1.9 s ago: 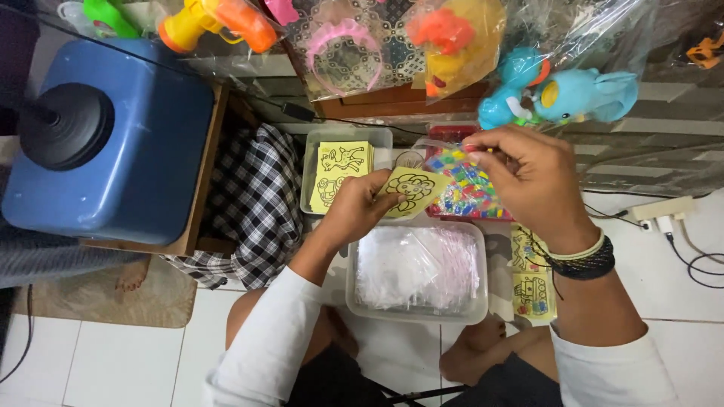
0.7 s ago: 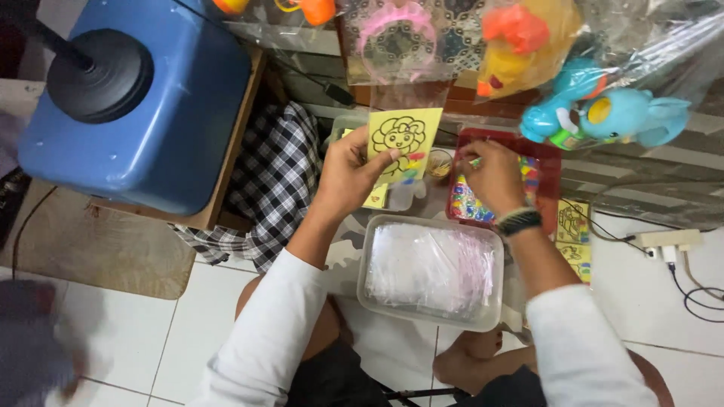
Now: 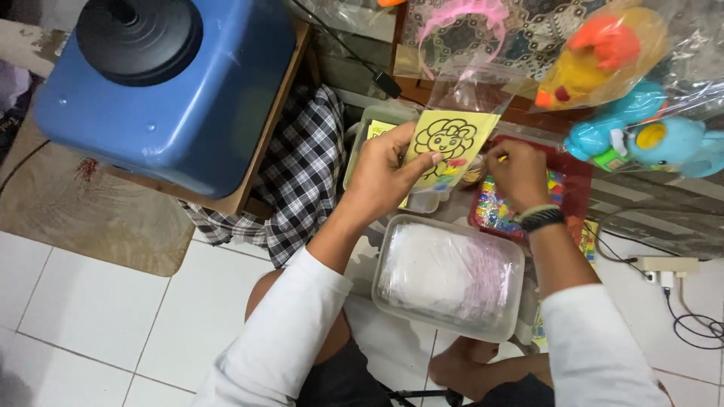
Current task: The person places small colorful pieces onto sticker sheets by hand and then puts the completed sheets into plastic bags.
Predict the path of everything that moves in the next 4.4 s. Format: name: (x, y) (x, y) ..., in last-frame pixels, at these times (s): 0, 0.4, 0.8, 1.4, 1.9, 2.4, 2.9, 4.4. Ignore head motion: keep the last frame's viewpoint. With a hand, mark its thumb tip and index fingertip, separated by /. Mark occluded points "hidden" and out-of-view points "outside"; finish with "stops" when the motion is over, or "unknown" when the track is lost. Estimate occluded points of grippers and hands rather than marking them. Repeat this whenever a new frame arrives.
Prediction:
yellow flower picture sheet: (447, 147) (492, 172) (527, 198) (536, 206) (536, 200) (531, 210) (518, 206) (519, 198)
clear plastic bag: (456, 129) (506, 156) (539, 186) (546, 194) (545, 186) (538, 197) (529, 194) (530, 184)
small packet of colorful pieces: (448, 174) (489, 190) (530, 214) (541, 225) (540, 225) (541, 227) (525, 223) (526, 215)
wooden toothpick: (499, 159) (635, 158) (613, 175) hidden hidden hidden hidden hidden
left hand: (439, 159)/(439, 148) (478, 182)/(469, 177) (513, 206)/(513, 202) (513, 217)/(524, 205) (525, 213)/(530, 199) (537, 194)/(549, 179) (519, 172)/(528, 161) (510, 183)/(526, 169)
right hand: (493, 160)/(490, 158) (656, 159)/(684, 149) (624, 174)/(634, 162) (565, 191)/(562, 187) (583, 186)/(578, 169) (558, 181)/(562, 184) (567, 177)/(552, 188) (550, 199)/(571, 170)

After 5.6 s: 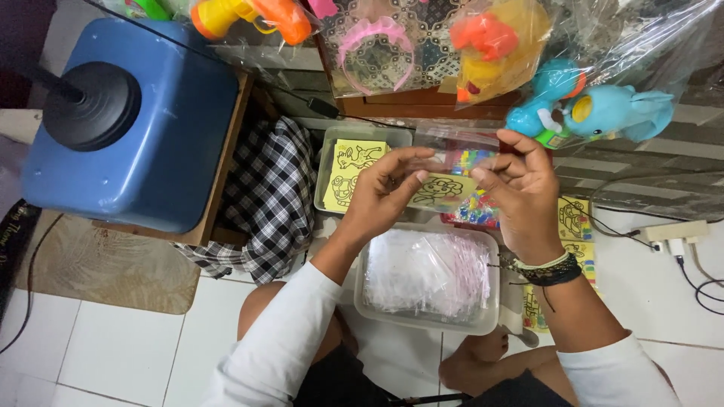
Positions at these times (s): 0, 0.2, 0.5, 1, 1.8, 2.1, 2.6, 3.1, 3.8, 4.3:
yellow flower picture sheet: (439, 190) (441, 195) (435, 192) (436, 186) (435, 193) (441, 193) (442, 190) (464, 190) (604, 250) (526, 298)
clear plastic bag: (447, 175) (448, 178) (442, 176) (442, 171) (439, 193) (443, 193) (446, 189) (466, 190) (604, 250) (526, 298)
small packet of colorful pieces: (449, 201) (449, 209) (445, 205) (447, 196) (447, 205) (449, 211) (456, 209) (479, 211) (607, 269) (535, 313)
left hand: (424, 181)/(430, 166) (422, 182)/(428, 166) (424, 181)/(432, 164) (420, 176)/(433, 160) (421, 180)/(421, 171) (416, 181)/(417, 176) (417, 179)/(417, 172) (434, 187)/(434, 172) (414, 213)/(416, 195) (404, 207)/(408, 194)
right hand: (463, 182)/(465, 170) (465, 182)/(467, 169) (465, 181)/(469, 166) (465, 181)/(470, 167) (468, 180)/(471, 173) (476, 174)/(481, 159) (476, 178)/(484, 164) (493, 175)/(501, 167) (631, 250)/(634, 247) (547, 295)/(545, 291)

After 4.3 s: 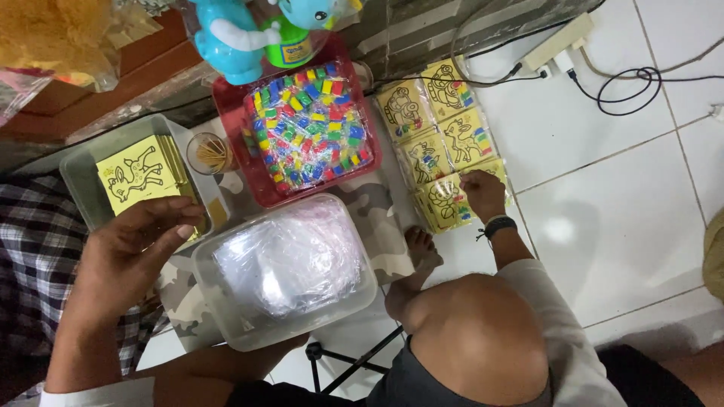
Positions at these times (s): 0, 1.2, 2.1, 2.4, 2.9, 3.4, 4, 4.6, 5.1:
yellow flower picture sheet: (446, 201) (441, 227) stops
clear plastic bag: (446, 201) (441, 227) stops
clear plastic bag: hidden hidden (251, 255) (208, 256) (208, 256) (204, 244) (218, 258) (165, 251) outside
left hand: (186, 231)/(189, 207) (211, 258)/(212, 235) (243, 268)/(229, 250) (194, 274)/(164, 244) (214, 290)/(217, 255) (198, 265)/(213, 246) (223, 260)/(221, 243) (158, 257)/(155, 237) (0, 279)/outside
right hand: (465, 187)/(462, 182) (497, 153)/(514, 147) (261, 282)/(257, 209) (239, 239)/(232, 229) (227, 248)/(216, 235) (235, 218)/(205, 186) (221, 291)/(199, 257) (228, 204)/(212, 175) (193, 226)/(181, 182)

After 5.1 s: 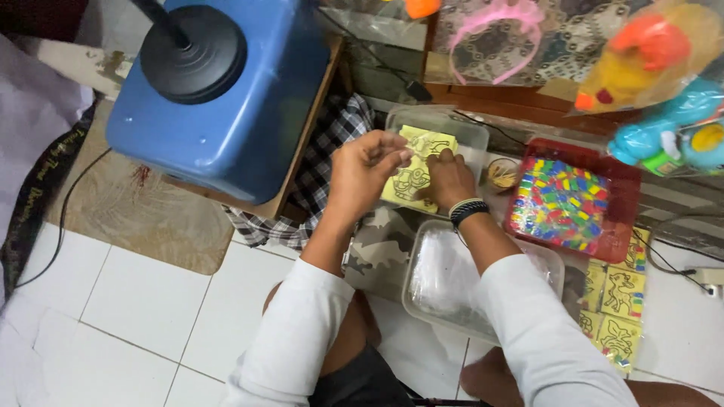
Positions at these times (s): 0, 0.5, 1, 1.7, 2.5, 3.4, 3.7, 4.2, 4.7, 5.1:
clear plastic bag: (414, 145) (418, 135) (505, 209) (552, 240) (562, 230) (522, 185) (536, 182) (572, 212) (561, 215) (527, 156)
yellow car picture sheet: (409, 184) (425, 189) (647, 189) (641, 209) (548, 248) (511, 199) (525, 202) (560, 224) (551, 225) (518, 177)
small packet of colorful pieces: hidden hidden hidden hidden hidden hidden (644, 198) (657, 207) (615, 221) (529, 185)
left hand: (406, 157)/(406, 143) (408, 149)/(407, 135) (501, 209)/(504, 205) (546, 245)/(553, 233) (555, 250)/(558, 231) (501, 203)/(501, 192) (516, 206)/(514, 198) (543, 227)/(536, 223) (545, 231)/(547, 218) (511, 182)/(511, 169)
right hand: (417, 198)/(433, 165) (461, 190)/(459, 182) (639, 231)/outside (655, 225)/(698, 193) (588, 239)/(584, 234) (555, 204)/(550, 202) (663, 186)/(663, 180) (658, 211)/(680, 198) (632, 222)/(643, 199) (605, 178)/(611, 165)

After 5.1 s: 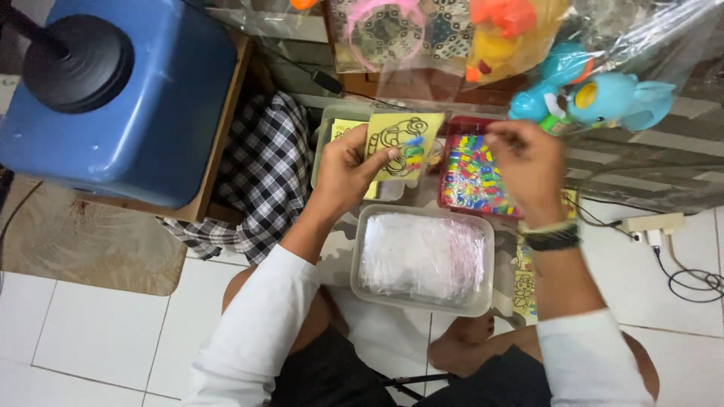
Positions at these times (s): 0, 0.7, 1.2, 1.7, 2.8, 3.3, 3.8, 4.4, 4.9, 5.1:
clear plastic bag: (407, 127) (380, 120) (400, 129) (456, 158) (466, 176) (469, 179) (478, 170) (472, 170) (464, 170) (461, 175)
yellow car picture sheet: (400, 146) (373, 139) (391, 148) (448, 169) (459, 189) (461, 191) (468, 188) (463, 184) (455, 182) (455, 179)
small packet of colorful pieces: (414, 153) (377, 147) (397, 156) (456, 176) (457, 197) (454, 199) (465, 196) (460, 193) (453, 190) (453, 184)
left hand: (399, 153)/(397, 141) (367, 151)/(363, 139) (379, 157)/(371, 154) (437, 178)/(438, 165) (452, 192)/(456, 167) (454, 169)/(462, 164) (445, 158)/(437, 108) (443, 172)/(454, 154) (439, 168)/(450, 151) (437, 166)/(447, 151)
right hand: (489, 140)/(491, 128) (435, 140)/(452, 135) (494, 127)/(510, 114) (500, 140)/(506, 132) (497, 165)/(497, 162) (493, 167)/(495, 164) (508, 163)/(521, 147) (504, 166)/(540, 133) (484, 176)/(490, 159) (484, 178)/(488, 164)

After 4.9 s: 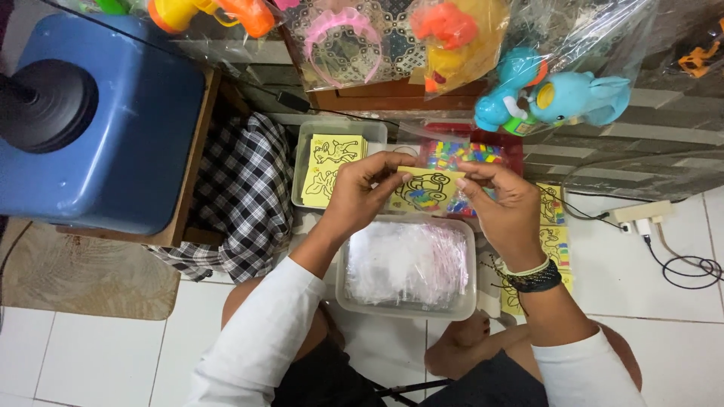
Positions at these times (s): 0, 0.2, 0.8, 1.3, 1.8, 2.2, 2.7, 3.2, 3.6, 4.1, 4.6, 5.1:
clear plastic bag: (433, 177) (431, 182) (433, 191) (433, 188) (519, 173) (563, 238) (543, 249) stops
yellow car picture sheet: (425, 190) (425, 186) (431, 191) (431, 187) (519, 173) (563, 238) (543, 249) stops
small packet of colorful pieces: (423, 198) (423, 192) (431, 199) (431, 200) (522, 190) (565, 244) (545, 254) stops
clear plastic bag: hidden hidden hidden hidden hidden hidden hidden hidden hidden (401, 241) (409, 236) (415, 219)
left hand: (409, 177)/(417, 160) (406, 175)/(414, 160) (402, 187)/(407, 174) (403, 177)/(403, 169) (421, 188)/(425, 176) (391, 196)/(393, 191) (396, 204)/(399, 198) (388, 216)/(391, 206) (366, 222)/(370, 210) (380, 235)/(382, 217) (415, 251)/(409, 215) (392, 218)/(404, 211)
right hand: (453, 181)/(457, 165) (455, 183)/(457, 170) (462, 178)/(466, 173) (459, 181)/(466, 162) (556, 171)/(566, 155) (587, 234)/(591, 228) (564, 241)/(570, 233) (541, 189)/(541, 175) (404, 263)/(398, 241) (408, 251)/(406, 248) (426, 245)/(422, 243) (432, 221)/(434, 209)

